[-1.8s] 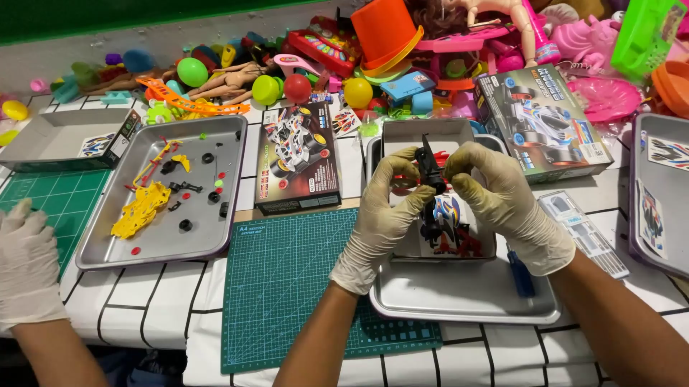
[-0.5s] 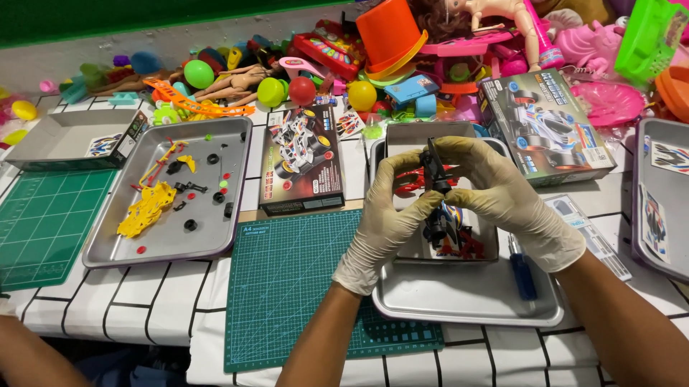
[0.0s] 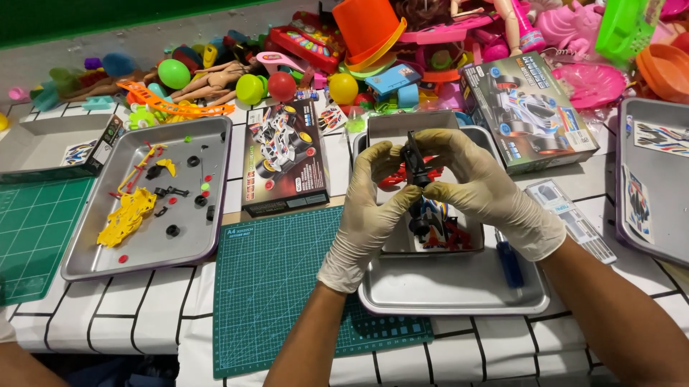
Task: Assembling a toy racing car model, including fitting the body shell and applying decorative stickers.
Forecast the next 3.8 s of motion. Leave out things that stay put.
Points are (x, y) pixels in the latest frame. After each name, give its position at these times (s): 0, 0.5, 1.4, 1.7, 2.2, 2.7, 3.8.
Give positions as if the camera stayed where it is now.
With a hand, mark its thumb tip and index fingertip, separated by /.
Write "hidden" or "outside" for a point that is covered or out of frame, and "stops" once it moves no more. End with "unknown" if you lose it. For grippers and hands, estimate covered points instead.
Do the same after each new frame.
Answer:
black toy car chassis: (416, 180) (421, 177) (410, 171) (409, 170) (409, 171) (410, 172) (433, 195)
left hand: (421, 186)/(391, 142) (421, 186)/(396, 141) (408, 182)/(405, 152) (403, 180)/(403, 157) (400, 179)/(400, 157) (392, 175)/(373, 135) (417, 194)/(393, 137)
right hand: (419, 196)/(417, 137) (422, 188)/(429, 124) (418, 177)/(427, 119) (427, 164)/(435, 123) (437, 156)/(433, 133) (447, 141)/(455, 101) (473, 189)/(431, 117)

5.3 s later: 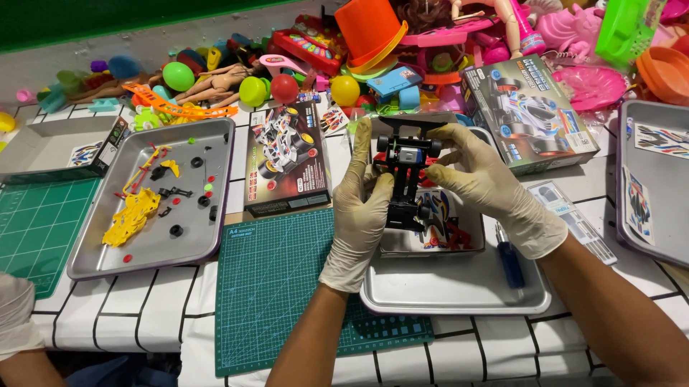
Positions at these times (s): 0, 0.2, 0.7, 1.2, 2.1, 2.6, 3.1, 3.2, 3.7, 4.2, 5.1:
left hand: (393, 176)/(368, 126) (392, 177)/(371, 124) (396, 173)/(383, 131) (390, 176)/(376, 127) (386, 172)/(376, 128) (388, 175)/(378, 129) (384, 176)/(374, 134) (382, 176)/(373, 134) (380, 174)/(368, 127) stops
right hand: (420, 174)/(422, 137) (445, 138)/(431, 135) (434, 144)/(427, 163) (428, 153)/(423, 151) (462, 127)/(462, 119) unknown

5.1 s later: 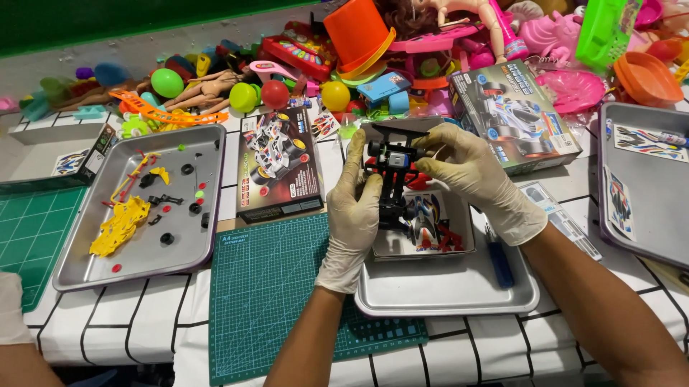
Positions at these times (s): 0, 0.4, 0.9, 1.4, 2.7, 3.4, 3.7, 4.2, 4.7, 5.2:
black toy car chassis: (393, 176) (393, 178) (400, 186) (393, 183) (393, 187) (395, 189) (394, 185) (396, 182) (390, 158) (385, 168)
left hand: (377, 175)/(360, 129) (380, 176)/(360, 133) (388, 180)/(364, 143) (381, 178)/(352, 139) (382, 183)/(359, 144) (386, 182)/(363, 143) (384, 182)/(361, 143) (389, 174)/(361, 137) (362, 175)/(351, 157) (362, 163)/(342, 143)
right hand: (413, 162)/(416, 146) (412, 161)/(414, 146) (418, 150)/(409, 145) (415, 154)/(406, 156) (407, 176)/(401, 161) (420, 158)/(409, 157) (406, 177)/(397, 165) (409, 178)/(412, 187) (417, 165)/(422, 122) (411, 179)/(408, 144)

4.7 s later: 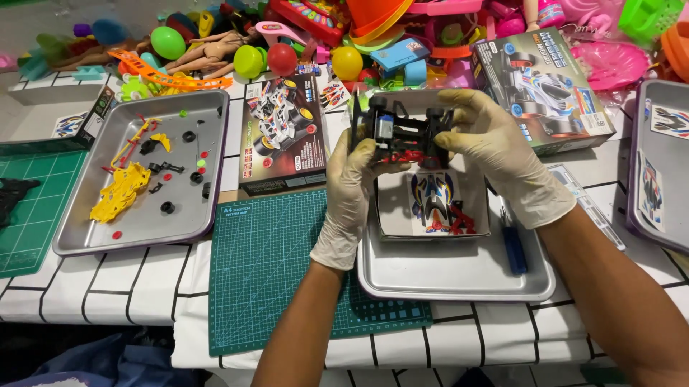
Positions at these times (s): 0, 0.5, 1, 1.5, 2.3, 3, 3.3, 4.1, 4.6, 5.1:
black toy car chassis: (404, 132) (398, 143) (324, 116) (341, 122) (386, 127) (428, 154) (420, 157) (431, 159) stops
open cardboard parts box: (431, 168) (431, 168) (431, 168) (444, 170) (423, 183) stops
blue and white AA battery: hidden hidden hidden hidden hidden hidden hidden (446, 153) (438, 147) (457, 137)
left hand: (372, 150)/(361, 130) (374, 136)/(353, 112) (304, 129)/(268, 116) (323, 128)/(292, 103) (364, 139)/(346, 131) (417, 173)/(412, 139) (422, 176)/(414, 138) (422, 184)/(421, 134) (424, 184)/(418, 135) (426, 180)/(417, 131)
right hand: (433, 140)/(441, 92) (426, 156)/(425, 117) (460, 137)/(461, 126) (506, 161)/(507, 159) (484, 158)/(484, 142) (477, 113)/(477, 96) (461, 132)/(470, 116) (434, 151)/(445, 138) (432, 149)/(441, 137) (452, 135)/(475, 123)

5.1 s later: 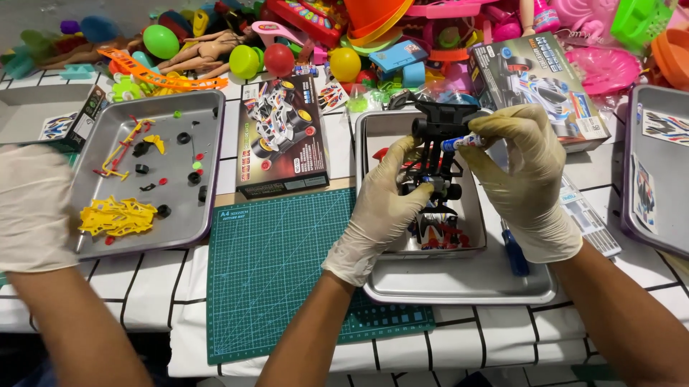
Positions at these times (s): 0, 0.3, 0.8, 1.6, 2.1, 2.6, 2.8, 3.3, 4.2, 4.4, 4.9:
black toy car chassis: (436, 159) (434, 159) (430, 158) (432, 156) (427, 159) (411, 152) (407, 149) (410, 153) (428, 158) stops
blue and white AA battery: (462, 142) (442, 149) (431, 146) (431, 147) (422, 151) (404, 147) (399, 145) (403, 151) (422, 156) (423, 157) (427, 158)
blue and white AA battery: (483, 166) (483, 166) (483, 166) (483, 166) (483, 166) (483, 166) (484, 162) (487, 123) (441, 160) (435, 161) (440, 156)
left hand: (429, 184)/(419, 135) (429, 185)/(422, 138) (429, 182)/(417, 134) (430, 183)/(421, 132) (426, 171)/(412, 139) (411, 159)/(396, 137) (407, 157)/(393, 133) (411, 161)/(402, 128) (427, 170)/(421, 138) (428, 172)/(421, 137) (432, 174)/(426, 143)
right hand: (456, 140)/(480, 128) (440, 153)/(456, 149) (431, 165)/(435, 163) (431, 163)/(431, 161) (439, 162)/(429, 165) (499, 127)/(494, 121) (491, 165)/(484, 150) (478, 135)/(499, 117) (440, 161)/(450, 144) (439, 158)/(449, 141) (436, 158)/(459, 136)

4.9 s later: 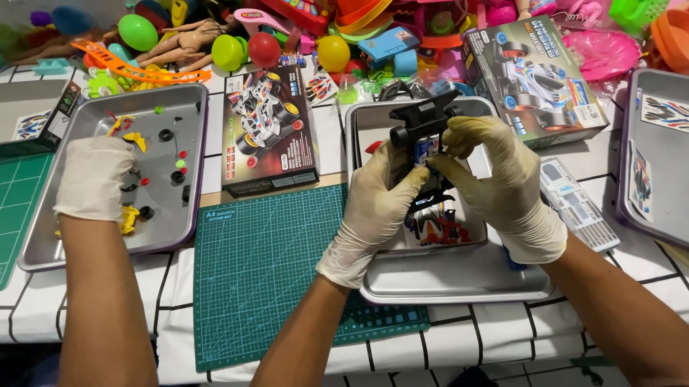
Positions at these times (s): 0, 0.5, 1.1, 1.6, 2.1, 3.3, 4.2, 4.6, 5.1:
black toy car chassis: (424, 153) (427, 155) (439, 163) stops
blue and white AA battery: (420, 152) (417, 160) (430, 171) stops
blue and white AA battery: (433, 149) (430, 159) (443, 170) stops
left hand: (425, 168)/(418, 135) (432, 176)/(424, 142) (438, 187)/(434, 142) (437, 188)/(439, 149) stops
right hand: (429, 151)/(453, 127) (449, 146)/(495, 111) (455, 154)/(473, 98) (455, 156)/(467, 107) (454, 156)/(466, 109) (455, 157)/(466, 108) (454, 156)/(464, 107) stops

